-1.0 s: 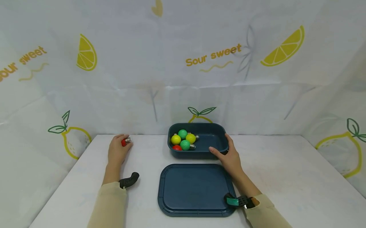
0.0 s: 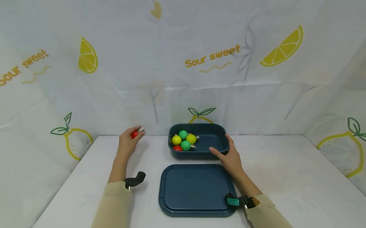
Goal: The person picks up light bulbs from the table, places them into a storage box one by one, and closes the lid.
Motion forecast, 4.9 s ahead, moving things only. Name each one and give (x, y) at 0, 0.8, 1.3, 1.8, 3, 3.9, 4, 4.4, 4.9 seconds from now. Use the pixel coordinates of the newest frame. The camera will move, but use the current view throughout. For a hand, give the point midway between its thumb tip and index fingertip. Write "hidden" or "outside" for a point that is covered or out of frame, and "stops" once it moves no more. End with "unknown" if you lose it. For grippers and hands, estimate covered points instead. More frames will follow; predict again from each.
red light bulb: (136, 133) (160, 130) (172, 132) (181, 142) (189, 146) (190, 147) (190, 147) (219, 146) (219, 146)
left hand: (146, 130) (171, 127) (182, 131) (191, 138) (194, 143) (194, 144) (194, 144) (195, 142) (182, 142)

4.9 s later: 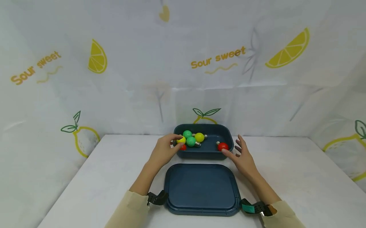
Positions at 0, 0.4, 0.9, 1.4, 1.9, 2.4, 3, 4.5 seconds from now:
dark blue box lid: (202, 189) (202, 189) (202, 189) (202, 189) (202, 189) (204, 181) (204, 172) (205, 126)
left hand: (187, 141) (172, 154) (168, 169) (172, 183) (175, 188) (174, 180) (169, 167) (165, 120)
right hand: (236, 142) (238, 160) (237, 180) (233, 189) (234, 192) (241, 179) (249, 168) (258, 117)

